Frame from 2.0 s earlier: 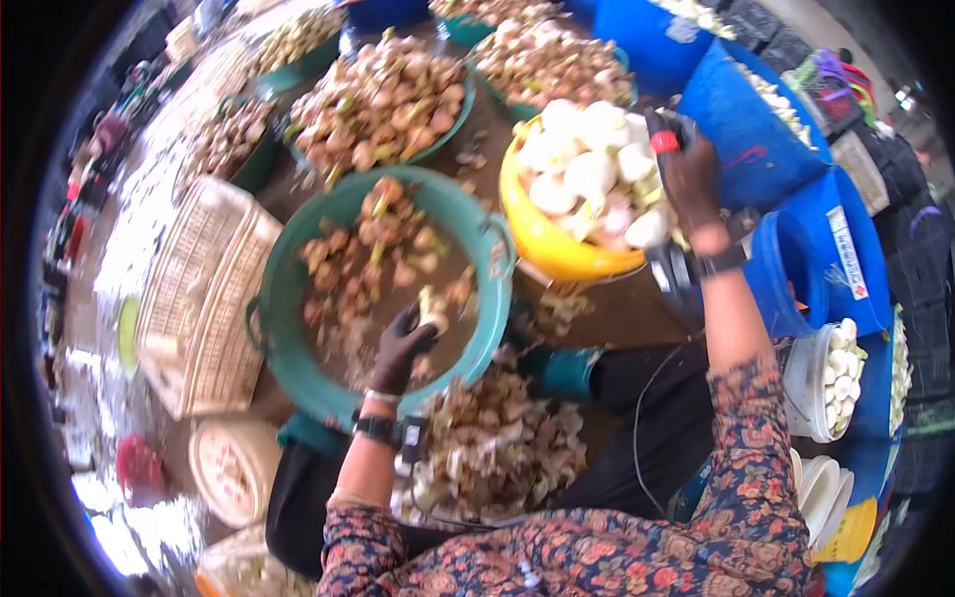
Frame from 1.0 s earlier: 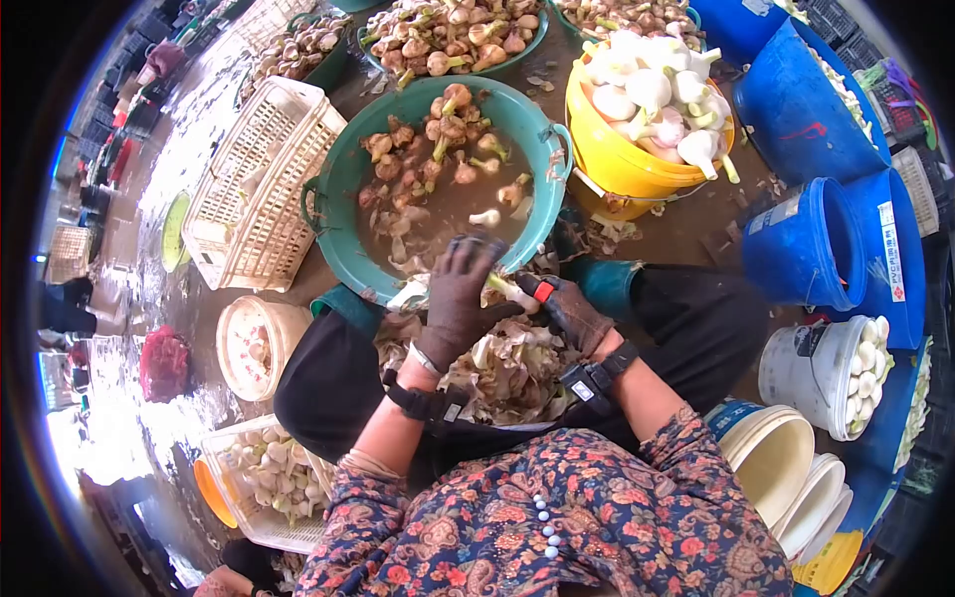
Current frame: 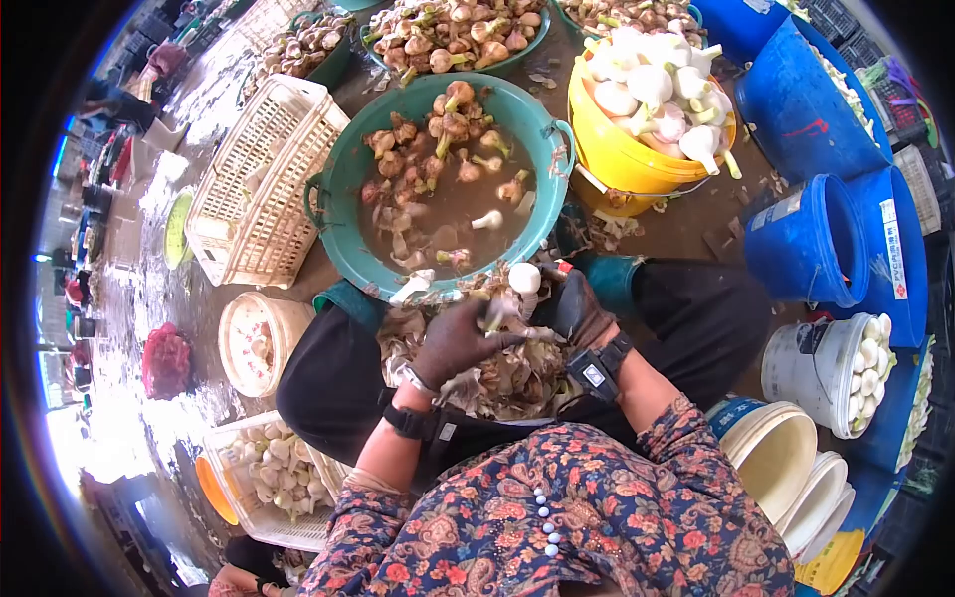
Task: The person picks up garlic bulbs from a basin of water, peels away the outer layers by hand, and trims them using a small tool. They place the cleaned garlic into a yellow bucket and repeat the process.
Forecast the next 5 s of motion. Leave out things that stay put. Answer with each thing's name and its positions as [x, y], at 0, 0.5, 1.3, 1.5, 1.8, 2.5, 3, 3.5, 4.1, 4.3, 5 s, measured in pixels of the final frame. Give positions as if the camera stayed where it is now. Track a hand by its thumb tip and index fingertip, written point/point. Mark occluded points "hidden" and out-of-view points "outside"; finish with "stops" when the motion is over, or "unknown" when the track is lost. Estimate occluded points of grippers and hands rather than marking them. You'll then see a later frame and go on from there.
small knife with red and black handle: [560, 267] [548, 265] [542, 268] [525, 269] [531, 271] [536, 290] [526, 284] [518, 299] [522, 281] [514, 297] [529, 271]
small pale garlic bulb: [489, 221] [489, 221] [506, 200] [520, 220] [517, 249] [509, 274] [500, 274] [493, 274] [487, 280] [437, 255] hidden
left hand: [521, 343]/[501, 305] [490, 295]/[469, 263] [511, 216]/[514, 217] [512, 263]/[516, 228] [507, 268]/[504, 249] [499, 302]/[493, 283] [503, 288]/[496, 266] [480, 279]/[485, 277] [493, 294]/[480, 271] [454, 277]/[440, 260] [488, 252]/[471, 254]
right hand: [549, 266]/[518, 267] [541, 261]/[526, 268] [527, 254]/[525, 261] [521, 254]/[537, 232] [514, 263]/[522, 258] [522, 277]/[515, 295] [508, 277]/[508, 278] [503, 293]/[496, 279] [509, 272]/[492, 296] [501, 286]/[495, 306] [515, 254]/[512, 277]

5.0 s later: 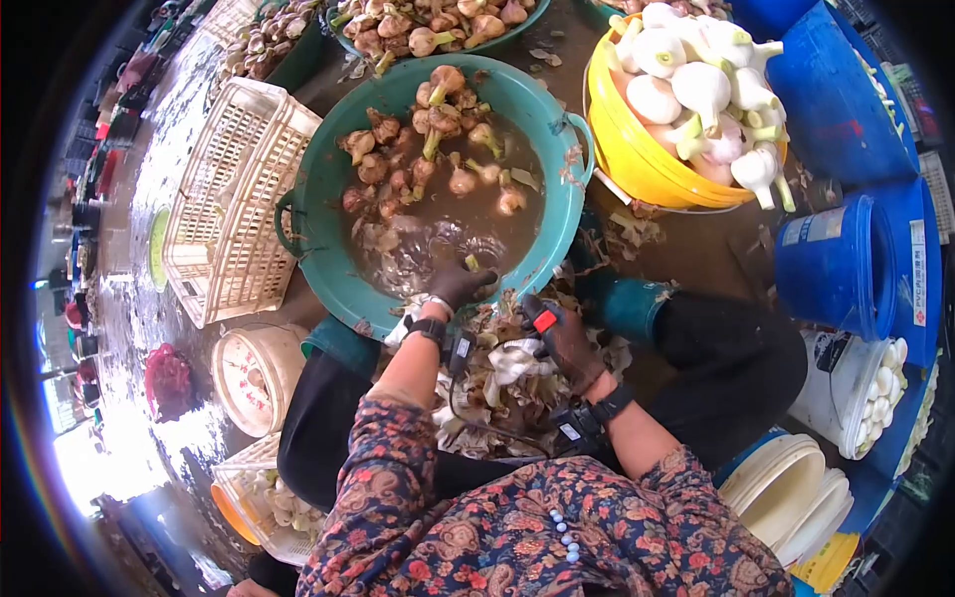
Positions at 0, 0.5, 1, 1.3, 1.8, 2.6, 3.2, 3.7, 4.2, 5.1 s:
small knife with red and black handle: [543, 318] [532, 337] [544, 349] [534, 347] [543, 342] [521, 363] [545, 330] [570, 306] [561, 315] [541, 314]
garlic bulb with green stem: [473, 272] [507, 329] [498, 348] [504, 342] [507, 336] [498, 331] [519, 332] [540, 318] [266, 217] hidden
left hand: [492, 276]/[472, 275] [527, 363]/[514, 309] [513, 372]/[507, 339] [523, 370]/[509, 325] [520, 365]/[509, 323] [470, 341]/[485, 338] [504, 352]/[497, 340] [517, 416]/[502, 400] [272, 255]/[292, 214] [520, 322]/[518, 288]
right hand: [527, 301]/[523, 323] [514, 336]/[526, 334] [530, 334]/[522, 359] [519, 338]/[520, 343] [529, 330]/[505, 343] [518, 353]/[510, 331] [532, 315]/[531, 316] [555, 294]/[553, 306] [551, 294]/[525, 319] [531, 302]/[535, 308]

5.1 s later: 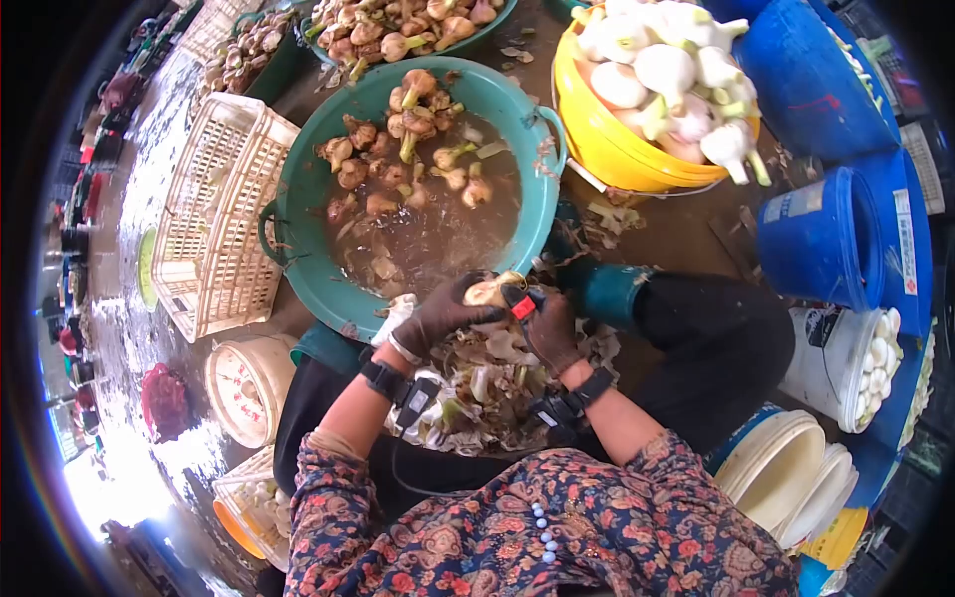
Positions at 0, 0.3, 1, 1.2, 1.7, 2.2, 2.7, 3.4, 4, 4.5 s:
small knife with red and black handle: [521, 304] [529, 320] [515, 343] [520, 360] [550, 295] [527, 310] [523, 323] [527, 323] [533, 302] [544, 292]
large garlic bulb with stem: [488, 294] [492, 313] [500, 323] [495, 329] [514, 309] [490, 318] [477, 327] [495, 339] [504, 328] [514, 317]
left hand: [500, 313]/[497, 280] [514, 345]/[500, 297] [483, 326]/[479, 316] [455, 334]/[455, 312] [464, 375]/[471, 366] [504, 338]/[472, 290] [451, 317]/[486, 319] [478, 334]/[483, 323] [501, 342]/[493, 329] [487, 385]/[473, 378]
right hand: [509, 293]/[515, 299] [518, 304]/[522, 315] [500, 338]/[492, 318] [500, 370]/[488, 309] [533, 288]/[520, 284] [515, 296]/[504, 318] [510, 311]/[503, 318] [512, 314]/[502, 299] [521, 299]/[514, 287] [535, 285]/[525, 288]

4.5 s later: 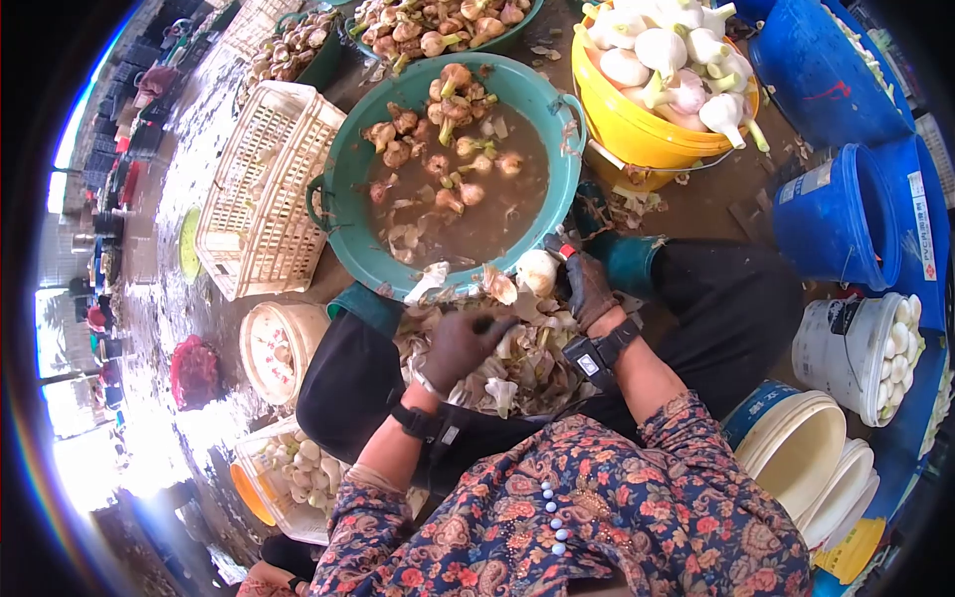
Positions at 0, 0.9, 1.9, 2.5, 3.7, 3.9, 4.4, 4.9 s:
small knife with red and black handle: [564, 249] [567, 251] [796, 99] [562, 252] [538, 306] [520, 317] [543, 257] [551, 255]
large garlic bulb with stem: [536, 272] [534, 266] [751, 99] hidden hidden hidden hidden hidden
pinkish garlic bulb: [472, 194] [472, 194] [462, 216] [592, 258] [487, 295] [487, 299] [503, 275] hidden
round brownish garlic bulb: hidden hidden hidden hidden [418, 170] [418, 170] [418, 170] [390, 144]
left hand: [508, 331]/[495, 326] [489, 300]/[469, 273] [460, 244]/[459, 230] [565, 280]/[556, 249] [481, 279]/[496, 269] [480, 280]/[493, 272] [510, 306]/[494, 266] [395, 149]/[394, 149]
right hand: [555, 241]/[547, 247] [552, 249]/[545, 250] [799, 85]/[796, 99] [555, 240]/[570, 242] [517, 306]/[504, 267] [518, 304]/[512, 281] [532, 245]/[534, 259] [539, 239]/[530, 257]

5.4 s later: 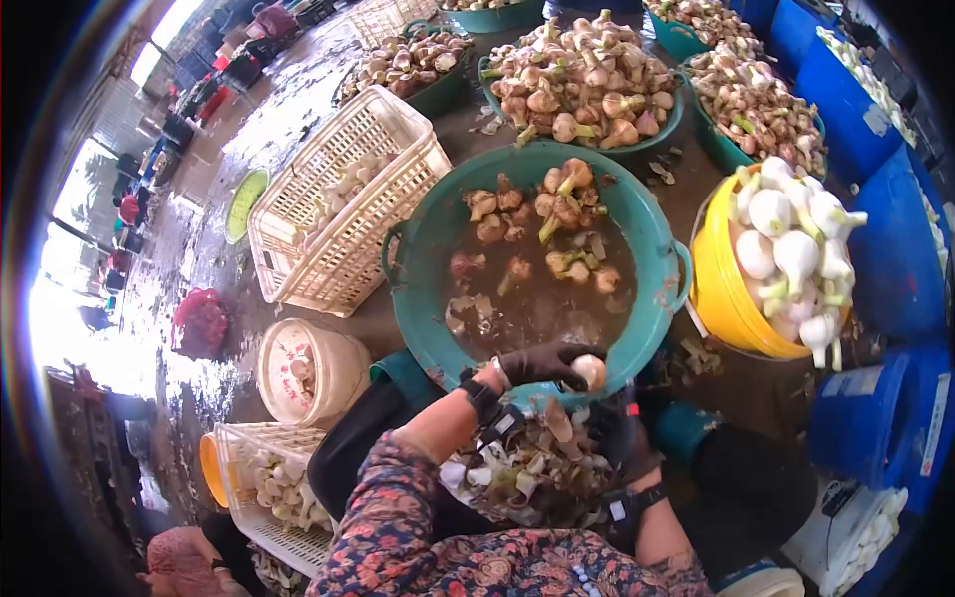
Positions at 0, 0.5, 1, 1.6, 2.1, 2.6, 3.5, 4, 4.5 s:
small knife with red and black handle: [631, 406] [615, 422] [624, 427] [585, 457] [584, 473] [651, 412] [608, 437] [636, 411] [815, 359]
round brownish garlic bulb: [588, 372] [592, 432] [589, 429] [579, 429] [577, 438] [621, 421] [594, 457] [607, 425] [814, 291]
pinkish garlic bulb with green stem: [516, 270] [516, 270] [516, 270] [516, 270] [516, 270] [516, 270] [516, 270] [516, 270] [517, 295]
left hand: [586, 382]/[598, 355] [598, 450]/[598, 407] [595, 449]/[587, 397] [556, 411]/[566, 415] [542, 425]/[547, 408] [510, 506]/[511, 490] [577, 459]/[582, 439] [557, 482]/[543, 471] [530, 320]/[517, 279]
right hand: [628, 392]/[597, 403] [612, 409]/[604, 422] [625, 411]/[596, 423] [587, 445]/[592, 418] [581, 460]/[583, 425] [646, 399]/[627, 395] [598, 428]/[606, 419] [628, 407]/[607, 420] [825, 363]/[807, 339]

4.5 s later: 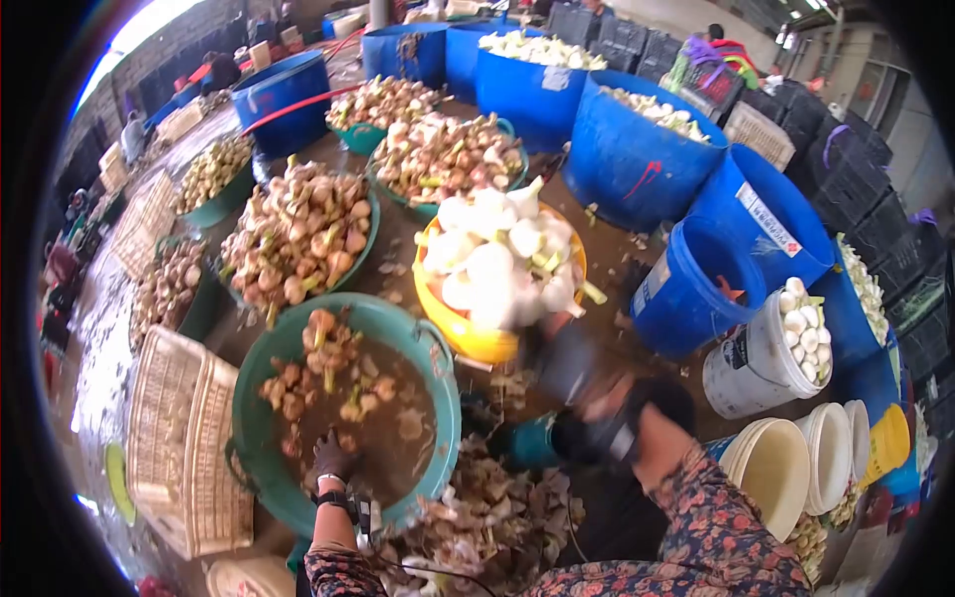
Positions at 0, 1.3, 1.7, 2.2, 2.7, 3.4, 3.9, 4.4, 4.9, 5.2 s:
small knife with red and black handle: [540, 325] [476, 483] [464, 487] [470, 518] [460, 531] [465, 481] [466, 467] [474, 455] [460, 472] [461, 469]
pinkish garlic bulb with green stem: [342, 443] [445, 515] [455, 518] [439, 527] [426, 529] [439, 513] [442, 506] [447, 492] [149, 431] hidden
left hand: [362, 455]/[332, 431] [434, 504]/[434, 493] [455, 516]/[435, 498] [422, 525]/[417, 510] [409, 527]/[394, 512] [442, 510]/[430, 497] [453, 514]/[423, 496] [458, 548]/[429, 528] [243, 441]/[241, 409] [367, 408]/[349, 400]
right hand: [549, 320]/[521, 319] [458, 479]/[455, 490] [447, 487]/[439, 490] [459, 512]/[429, 495] [453, 524]/[428, 518] [450, 474]/[444, 465] [456, 465]/[452, 468] [465, 457]/[456, 464] [445, 465]/[436, 479] [445, 455]/[439, 476]

